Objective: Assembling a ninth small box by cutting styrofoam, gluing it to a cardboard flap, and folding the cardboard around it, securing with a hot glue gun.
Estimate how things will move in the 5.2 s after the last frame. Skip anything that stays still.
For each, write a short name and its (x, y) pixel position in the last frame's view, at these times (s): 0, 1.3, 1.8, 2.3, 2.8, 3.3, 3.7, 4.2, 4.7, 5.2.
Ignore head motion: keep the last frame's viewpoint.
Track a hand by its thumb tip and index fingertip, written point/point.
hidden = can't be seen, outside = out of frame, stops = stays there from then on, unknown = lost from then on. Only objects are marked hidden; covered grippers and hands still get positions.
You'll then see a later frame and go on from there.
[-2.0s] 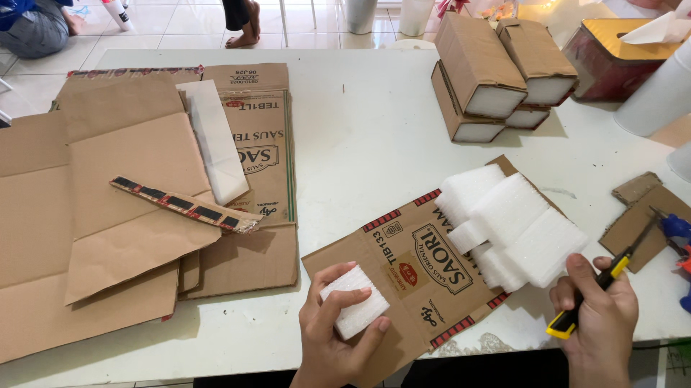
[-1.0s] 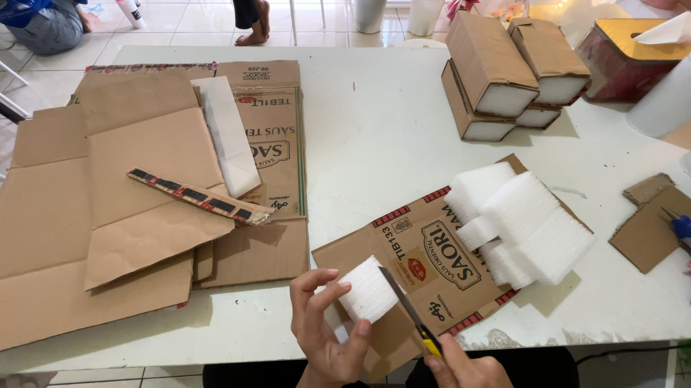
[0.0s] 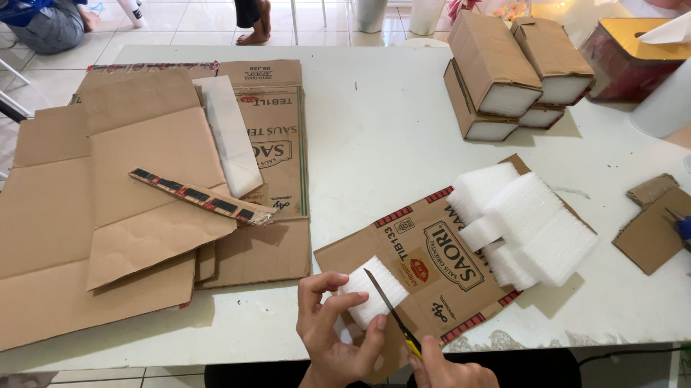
yellow and black utility knife: (399, 323) (399, 328) (395, 314) (402, 326) (395, 321) (389, 321) (393, 334) (400, 346) (498, 338) (406, 270)
white foam block: (371, 291) (372, 291) (372, 288) (373, 290) (373, 289) (373, 288) (373, 287) (373, 288) (368, 292) (348, 301)
left hand: (380, 319)/(365, 305) (378, 318)/(363, 306) (376, 312)/(362, 305) (376, 314)/(362, 308) (375, 312)/(361, 307) (377, 313)/(363, 306) (374, 311)/(360, 305) (375, 311)/(361, 305) (373, 321)/(356, 307) (371, 319)/(345, 269)
right hand: (414, 365)/(427, 349) (415, 364)/(426, 343) (411, 352)/(432, 356) (418, 355)/(436, 361) (424, 355)/(426, 353) (413, 356)/(416, 352) (411, 364)/(416, 364) (420, 374)/(426, 377) (477, 378)/(497, 381) (383, 339)/(398, 289)

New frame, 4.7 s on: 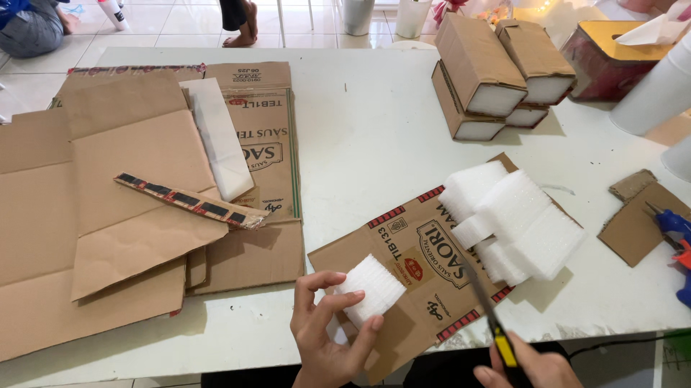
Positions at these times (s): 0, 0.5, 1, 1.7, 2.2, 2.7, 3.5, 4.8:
yellow and black utility knife: (497, 332) (406, 267) (446, 232) (653, 194) (555, 270) (417, 241) (486, 214) (454, 173)
white foam block: (369, 290) (349, 300) (337, 303) (329, 298) (441, 249) (441, 249) (511, 185) (562, 175)
white foam slab: hidden (385, 293) (444, 291) (564, 201) (564, 201) (564, 201) hidden hidden
pile of white foam pieces: (497, 200) (497, 200) (497, 200) (497, 200) (497, 200) (497, 200) (572, 157) (604, 140)
left hand: (377, 318)/(360, 304) (374, 316)/(346, 268) (342, 290)/(328, 258) (329, 288)/(325, 252) (431, 203)/(406, 171) (365, 203)/(368, 189) (409, 208)/(397, 191) (445, 226)/(433, 214)
right hand: (478, 372)/(497, 374) (386, 337)/(399, 286) (460, 287)/(432, 261) (648, 173)/(636, 202) (526, 292)/(514, 293) (403, 246)/(409, 209) (474, 234)/(476, 229) (455, 168)/(436, 148)

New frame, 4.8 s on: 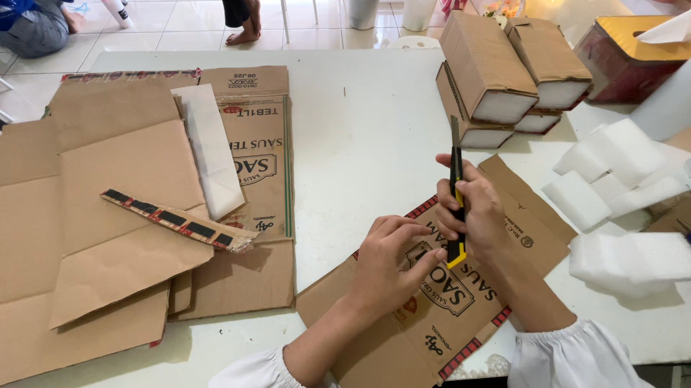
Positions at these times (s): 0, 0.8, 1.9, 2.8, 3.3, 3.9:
yellow and black utility knife: (457, 194) (352, 160) (301, 169) (307, 179) stops
SAORI printed cardboard sheet: (437, 282) (437, 282) (437, 282) (431, 278) (432, 281) (449, 294)
white foam slab: (648, 259) (648, 259) (642, 254) (563, 137) (518, 162) (402, 341)
white foam block: (594, 262) (594, 262) (594, 254) (528, 150) (534, 154) (543, 158)
left hand: (445, 257)/(433, 240) (365, 201)/(350, 180) (297, 211)/(288, 197) (430, 305)/(405, 222) (426, 299)/(397, 214) (379, 288)/(419, 271)
right hand: (457, 189)/(438, 166) (443, 197)/(452, 169) (576, 270)/(665, 245) (509, 168)/(559, 130) (496, 197)/(559, 139) (430, 359)/(418, 312)

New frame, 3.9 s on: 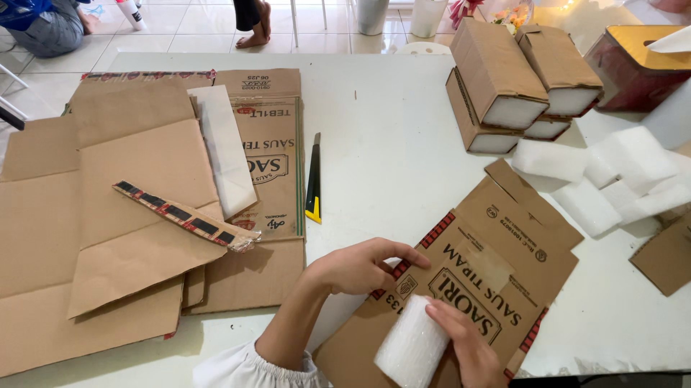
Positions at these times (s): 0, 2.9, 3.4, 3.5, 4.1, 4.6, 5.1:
SAORI printed cardboard sheet: (459, 296) (485, 292) stops
blue hot glue gun: hidden hidden hidden hidden (555, 328) (464, 347) (485, 341)
white foam slab: (412, 342) (375, 304) (382, 312) (383, 312) (374, 309) (344, 298) (346, 294)
left hand: (389, 289)/(428, 274) (377, 323)/(362, 301) (373, 321)/(370, 316) (383, 325)/(366, 308) (375, 332)/(357, 303) (323, 340)/(318, 285) (333, 320)/(347, 297)

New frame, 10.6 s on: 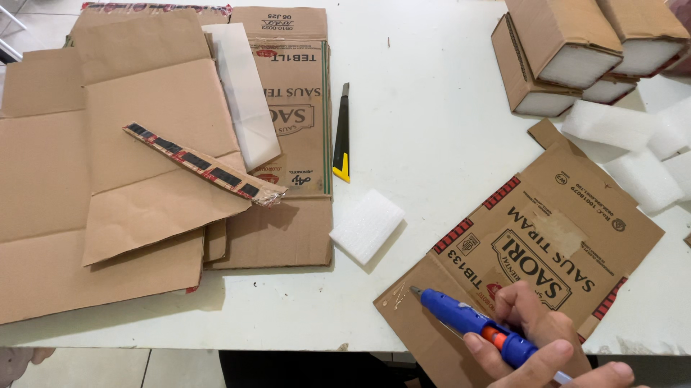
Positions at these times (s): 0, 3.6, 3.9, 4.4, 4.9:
white foam slab: (367, 226) (367, 226) (367, 226) (367, 226) (408, 241)

